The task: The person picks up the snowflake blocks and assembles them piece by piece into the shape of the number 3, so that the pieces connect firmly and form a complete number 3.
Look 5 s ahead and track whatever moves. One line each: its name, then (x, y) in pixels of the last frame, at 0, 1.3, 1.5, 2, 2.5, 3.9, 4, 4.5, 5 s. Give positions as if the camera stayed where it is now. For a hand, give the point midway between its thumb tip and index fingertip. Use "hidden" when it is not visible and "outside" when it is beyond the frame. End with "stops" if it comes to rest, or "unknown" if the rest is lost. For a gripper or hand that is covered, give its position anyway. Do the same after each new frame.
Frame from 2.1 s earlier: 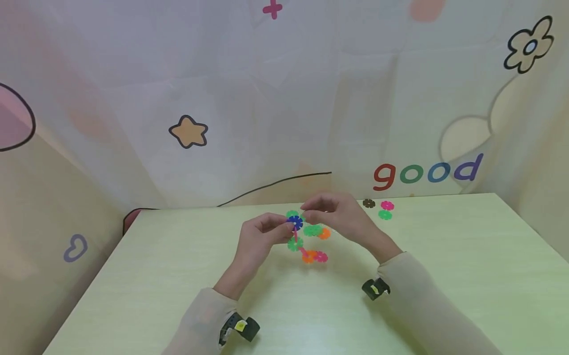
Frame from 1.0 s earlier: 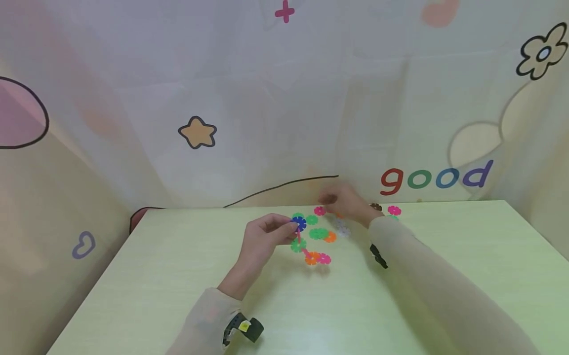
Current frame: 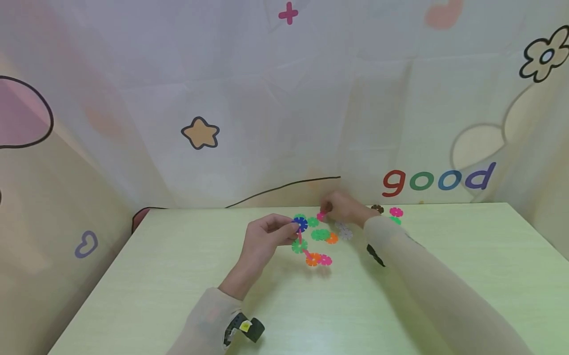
multicolored snowflake block chain: (300, 246) (300, 251) (301, 252) (301, 254) (300, 254) (315, 258) stops
pink snowflake block: (322, 216) (315, 215) (314, 216) (311, 219) (307, 222) stops
left hand: (298, 222) (302, 222) (302, 223) (303, 224) (302, 225) (305, 232) stops
right hand: (323, 213) (320, 212) (320, 212) (316, 216) (314, 218) (327, 204) (332, 203) (337, 220) (339, 221)

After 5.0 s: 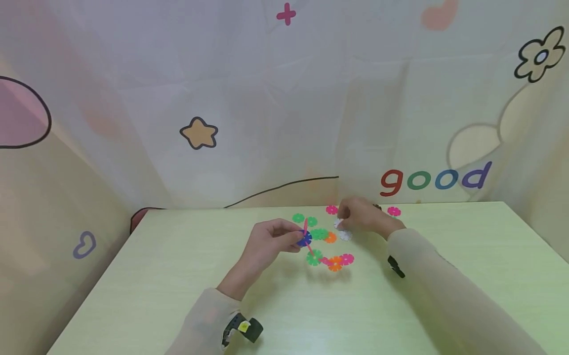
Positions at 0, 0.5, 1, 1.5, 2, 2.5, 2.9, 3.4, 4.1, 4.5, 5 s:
pink snowflake block: (306, 225) (306, 222) (306, 222) (309, 224) (309, 227) (307, 227) (305, 224) (305, 229) (299, 235) stops
white snowflake block: (339, 224) (329, 207) (316, 207) (316, 211) (316, 216) (313, 216) (310, 214) (308, 216) (302, 223) stops
left hand: (304, 230) (303, 228) (304, 227) (306, 229) (306, 229) (306, 228) (304, 226) (304, 227) (300, 223) stops
right hand: (337, 221) (331, 204) (320, 202) (318, 205) (317, 208) (314, 210) (311, 209) (313, 212) (315, 211) (329, 197) (332, 204)

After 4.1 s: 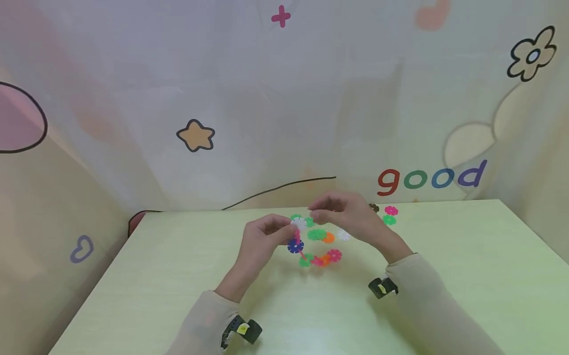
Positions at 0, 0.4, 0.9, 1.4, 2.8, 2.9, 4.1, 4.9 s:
multicolored snowflake block chain: (305, 259) (304, 259) (305, 260) (306, 260) (308, 267) (309, 268) (310, 272) (322, 267)
pink snowflake block: (297, 236) (295, 235) (295, 234) (295, 233) (296, 239) (296, 239) (298, 243) (303, 247)
white snowflake block: (299, 224) (298, 223) (298, 223) (297, 221) (299, 225) (299, 226) (299, 230) (301, 237)
pink snowflake block: hidden (329, 209) (329, 209) (326, 211) (312, 210) (309, 213) (305, 220) (304, 225)
right hand: (312, 212) (326, 197) (329, 204) (329, 210) (316, 209) (315, 212) (310, 218) (308, 220)

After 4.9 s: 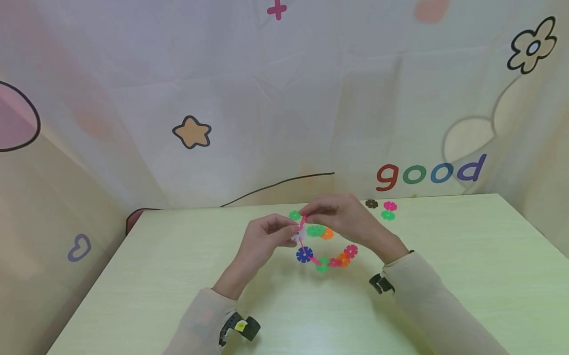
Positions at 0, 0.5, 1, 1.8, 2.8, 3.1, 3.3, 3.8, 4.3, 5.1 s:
green snowflake block: (319, 231) (319, 231) (319, 231) (320, 228) (313, 202) (310, 205) (308, 205) (306, 206) (301, 209) (300, 214)
right hand: (306, 217) (319, 200) (318, 220) (320, 218) (318, 197) (315, 200) (314, 200) (312, 202) (308, 207) (308, 210)

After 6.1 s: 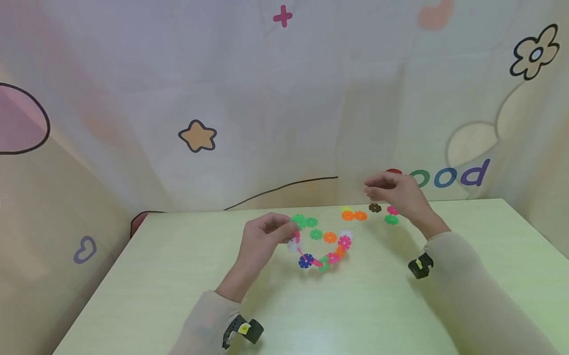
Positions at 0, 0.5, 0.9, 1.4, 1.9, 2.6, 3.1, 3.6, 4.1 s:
multicolored snowflake block chain: (323, 263) (323, 265) (323, 266) (324, 266) (325, 265) (328, 279) (329, 284) (330, 288) (335, 283)
pink snowflake block: (300, 252) (300, 254) (300, 253) (301, 253) (301, 253) (301, 260) (300, 262) (299, 266) (305, 265)
pink snowflake block: (392, 210) (392, 210) (393, 209) (393, 210) (360, 188) (313, 211) (310, 215) (308, 219) (310, 220)
right hand: (362, 188) (387, 199) (388, 206) (391, 206) (360, 187) (318, 210) (314, 215) stops

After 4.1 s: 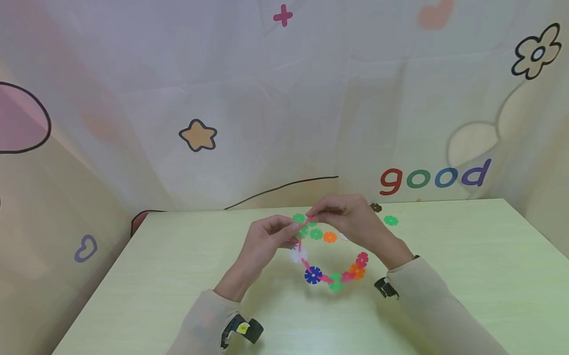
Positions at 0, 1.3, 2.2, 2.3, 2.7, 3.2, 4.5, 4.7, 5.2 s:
multicolored snowflake block chain: (335, 283) (331, 281) (329, 279) (328, 279) (326, 280) (326, 281) (309, 290) (310, 286) (304, 271)
pink snowflake block: (305, 264) (303, 265) (301, 263) (301, 263) (301, 263) (300, 264) (288, 267) (288, 264) (289, 245)
white snowflake block: (299, 254) (297, 257) (296, 254) (295, 254) (295, 254) (295, 254) (284, 255) (284, 252) (288, 234)
pink snowflake block: (300, 246) (298, 247) (298, 244) (297, 244) (297, 245) (297, 245) (288, 246) (288, 244) (292, 227)
green snowflake block: (302, 232) (300, 234) (300, 232) (300, 232) (300, 234) (300, 233) (295, 235) (296, 234) (299, 217)
white snowflake block: hidden (347, 233) (337, 212) (333, 208) (321, 211) (320, 213) (314, 223) (314, 223) (322, 214)
left hand: (302, 224) (302, 225) (301, 224) (301, 224) (301, 224) (302, 225) (299, 224) (299, 223) (293, 217)
right hand: (311, 218) (341, 228) (337, 208) (335, 205) (325, 205) (323, 209) (318, 219) (317, 219) (326, 212)

